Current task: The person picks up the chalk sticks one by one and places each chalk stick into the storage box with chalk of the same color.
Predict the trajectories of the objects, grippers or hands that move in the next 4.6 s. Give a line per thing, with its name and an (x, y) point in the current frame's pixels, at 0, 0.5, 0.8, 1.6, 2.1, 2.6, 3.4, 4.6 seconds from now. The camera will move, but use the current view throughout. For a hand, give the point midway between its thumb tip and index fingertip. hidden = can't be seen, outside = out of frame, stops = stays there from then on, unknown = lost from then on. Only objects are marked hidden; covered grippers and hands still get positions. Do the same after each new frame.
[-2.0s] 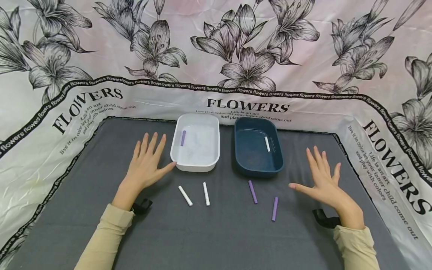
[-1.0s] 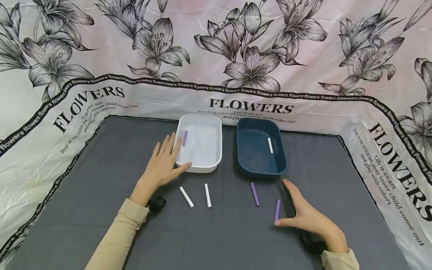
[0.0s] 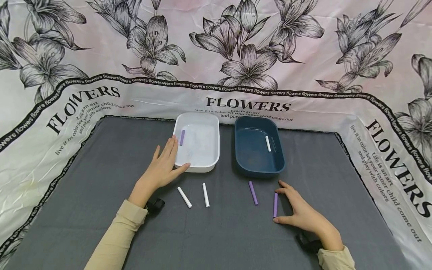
purple chalk stick: (275, 205) (274, 205) (272, 201) (259, 192) (249, 181) (238, 164) (220, 140) (196, 123)
right hand: (276, 203) (274, 202) (273, 199) (260, 191) (250, 181) (240, 163) (222, 140) (200, 123)

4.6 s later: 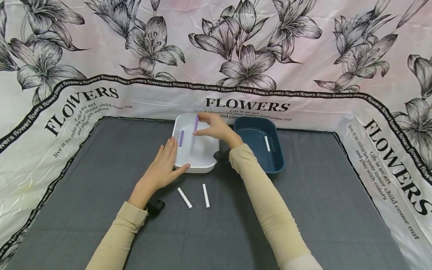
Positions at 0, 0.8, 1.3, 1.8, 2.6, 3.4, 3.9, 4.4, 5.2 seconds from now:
purple chalk stick: (196, 124) (194, 134) (193, 140) stops
right hand: (199, 124) (196, 135) (196, 141) (197, 142) (199, 121) (209, 117) (234, 132) (258, 159) (254, 189)

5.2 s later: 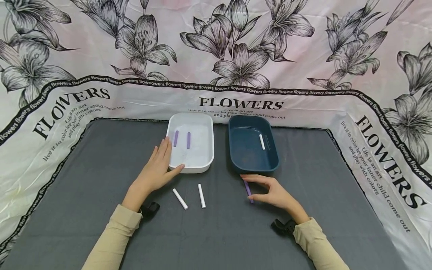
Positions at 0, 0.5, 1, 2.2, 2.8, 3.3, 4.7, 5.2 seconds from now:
purple chalk stick: (248, 191) (248, 191) (251, 194) (250, 193) (249, 193) (242, 194) (217, 174) (214, 152)
right hand: (249, 188) (249, 194) (249, 193) (250, 192) (250, 191) (242, 192) (218, 172) (214, 150)

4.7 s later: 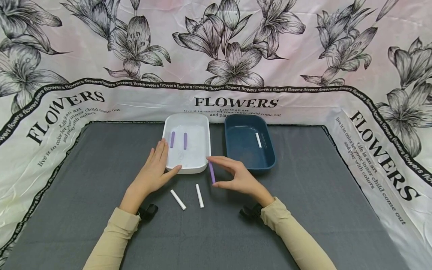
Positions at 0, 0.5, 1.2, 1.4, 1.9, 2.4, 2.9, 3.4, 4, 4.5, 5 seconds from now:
purple chalk stick: (212, 173) (209, 151) (202, 139) (200, 137) (194, 135) (195, 135) (195, 138) hidden hidden (197, 141) (197, 141)
right hand: (215, 171) (211, 149) (204, 138) (202, 136) (196, 134) (198, 137) (196, 140) (198, 139) (197, 139) (194, 137) (197, 130)

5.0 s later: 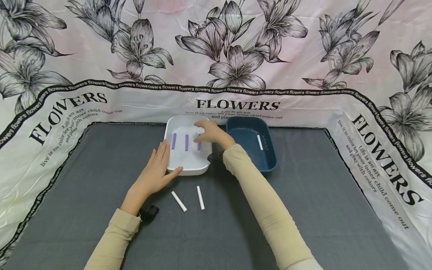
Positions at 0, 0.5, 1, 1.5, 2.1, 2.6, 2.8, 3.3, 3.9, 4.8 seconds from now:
right hand: (198, 132) (207, 125) (224, 123) (253, 127) (274, 147) (271, 154) stops

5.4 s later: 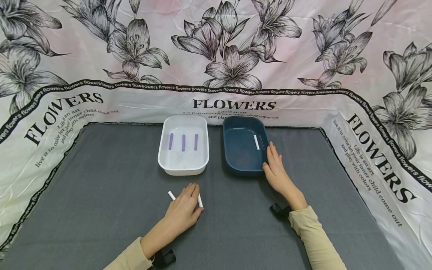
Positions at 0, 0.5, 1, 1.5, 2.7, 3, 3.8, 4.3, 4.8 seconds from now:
white chalk stick: (200, 199) (204, 197) (219, 192) (233, 185) (242, 151) (244, 143) (245, 128) (246, 128) (246, 137)
left hand: (205, 196) (210, 194) (223, 189) (237, 182) (248, 149) (250, 141) (252, 127) (252, 126) (252, 136)

